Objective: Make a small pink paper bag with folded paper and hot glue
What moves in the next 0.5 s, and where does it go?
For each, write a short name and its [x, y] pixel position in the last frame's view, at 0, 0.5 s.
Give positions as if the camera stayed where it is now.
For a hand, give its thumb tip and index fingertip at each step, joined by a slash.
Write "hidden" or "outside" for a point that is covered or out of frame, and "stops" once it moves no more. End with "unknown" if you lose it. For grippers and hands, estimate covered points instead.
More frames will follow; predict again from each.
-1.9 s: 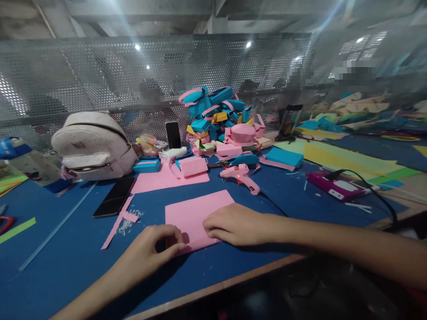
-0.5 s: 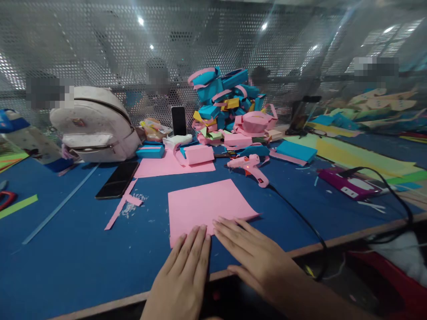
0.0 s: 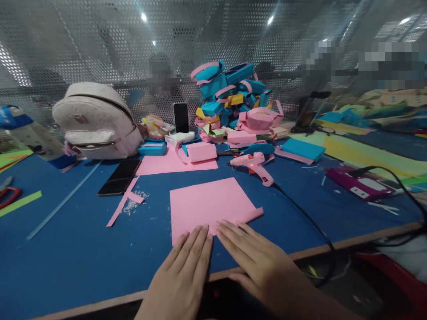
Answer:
left hand: outside/[215, 238] [228, 316]/[209, 245]

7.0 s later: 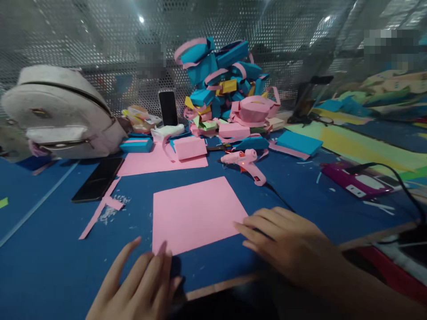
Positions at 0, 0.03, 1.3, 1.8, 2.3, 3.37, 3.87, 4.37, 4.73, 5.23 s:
pink paper sheet with folded edge: [197, 212] [196, 212] [180, 180] [181, 183] [179, 181] [177, 182] [173, 181] [174, 182] [172, 181] [177, 183]
left hand: [171, 277]/[182, 259] [171, 277]/[182, 259] [153, 209]/[169, 202] unknown
right hand: [247, 236]/[237, 228] [242, 236]/[232, 228] [209, 198]/[204, 200] [220, 185]/[214, 196] [212, 196]/[214, 203] [190, 221]/[176, 207] [172, 223]/[161, 209] [152, 229]/[145, 214] [164, 223]/[154, 211] [211, 198]/[197, 199]

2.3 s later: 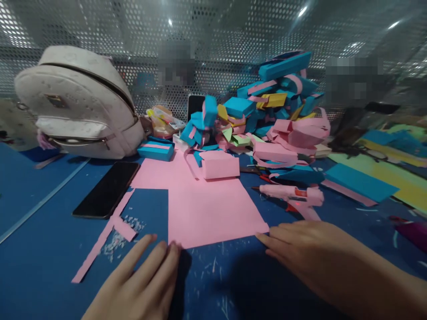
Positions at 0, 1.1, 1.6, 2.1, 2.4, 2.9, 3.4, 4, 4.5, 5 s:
pink paper sheet with folded edge: [212, 212] [210, 212] [209, 213] [208, 214] [209, 214] [207, 211] [215, 210] [220, 218] hidden outside
left hand: [176, 285]/[183, 263] [176, 278]/[187, 255] [169, 310]/[185, 280] outside/[186, 306] [166, 311]/[185, 281] unknown
right hand: [261, 246]/[261, 254] [224, 275]/[205, 247] [205, 280]/[186, 248] [178, 289]/[165, 253] [193, 278]/[178, 251] [258, 247]/[235, 240] [295, 240]/[269, 232] [326, 262]/[283, 243] unknown

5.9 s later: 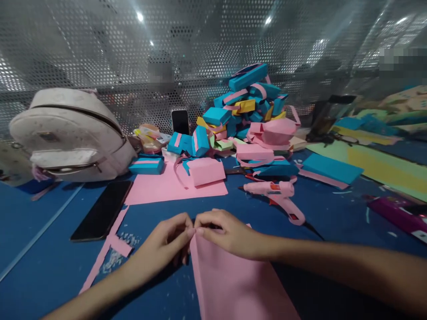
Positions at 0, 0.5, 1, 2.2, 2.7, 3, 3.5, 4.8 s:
pink paper sheet with folded edge: [237, 280] [239, 285] [221, 276] [223, 269] [223, 273] [226, 277] stops
left hand: [196, 228]/[191, 240] [194, 236]/[188, 251] [186, 222]/[186, 235] [191, 229]/[183, 240] [193, 235]/[183, 242] [193, 240]/[181, 248] [191, 237]/[182, 246] [190, 249]/[179, 254]
right hand: [197, 230]/[200, 239] [201, 234]/[202, 245] [196, 226]/[201, 234] [198, 229]/[204, 236] [200, 230]/[204, 238] [199, 232]/[204, 239] [200, 231]/[205, 237] [199, 240]/[210, 235]

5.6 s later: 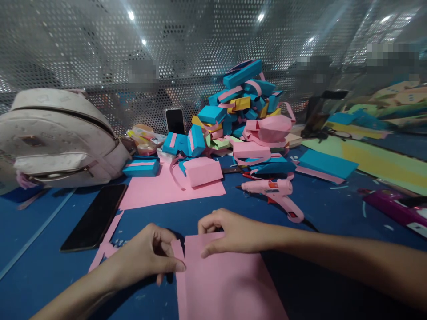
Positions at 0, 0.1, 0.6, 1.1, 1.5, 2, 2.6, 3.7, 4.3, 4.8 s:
left hand: [189, 267]/[177, 268] [189, 267]/[178, 270] [189, 270]/[181, 273] [189, 280]/[183, 278] [188, 286]/[181, 283] [186, 287]/[178, 285] [187, 289]/[181, 285] [186, 299]/[175, 291] [185, 303]/[177, 292] [182, 304]/[178, 289]
right hand: [199, 260]/[208, 247] [199, 259]/[210, 247] [198, 254]/[210, 243] [198, 252]/[210, 241] [198, 251]/[210, 240] [199, 248]/[208, 238] [200, 255]/[208, 242] [201, 249]/[209, 238] [201, 250]/[208, 237] [202, 247]/[209, 235]

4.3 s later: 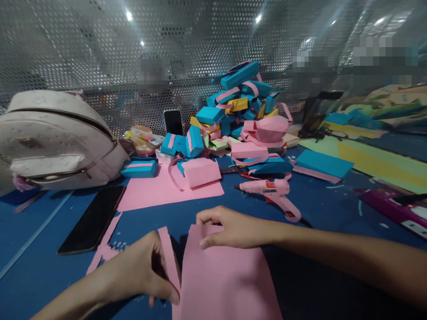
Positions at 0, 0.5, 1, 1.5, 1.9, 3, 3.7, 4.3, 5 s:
pink paper sheet with folded edge: [225, 278] [225, 277] [225, 277] [222, 272] [219, 269] [218, 266] [218, 264] [218, 265] [219, 268]
left hand: [183, 304]/[175, 293] [180, 306]/[176, 291] [180, 304]/[176, 289] [181, 273]/[172, 277] [179, 273]/[169, 275] [181, 268]/[172, 272] [179, 277]/[168, 274] [179, 279]/[168, 270] [190, 292]/[174, 297]
right hand: [200, 251]/[207, 238] [200, 248]/[207, 235] [199, 247]/[206, 236] [196, 256]/[179, 214] [194, 266]/[180, 226] [194, 266]/[181, 227] [197, 266]/[183, 228] stops

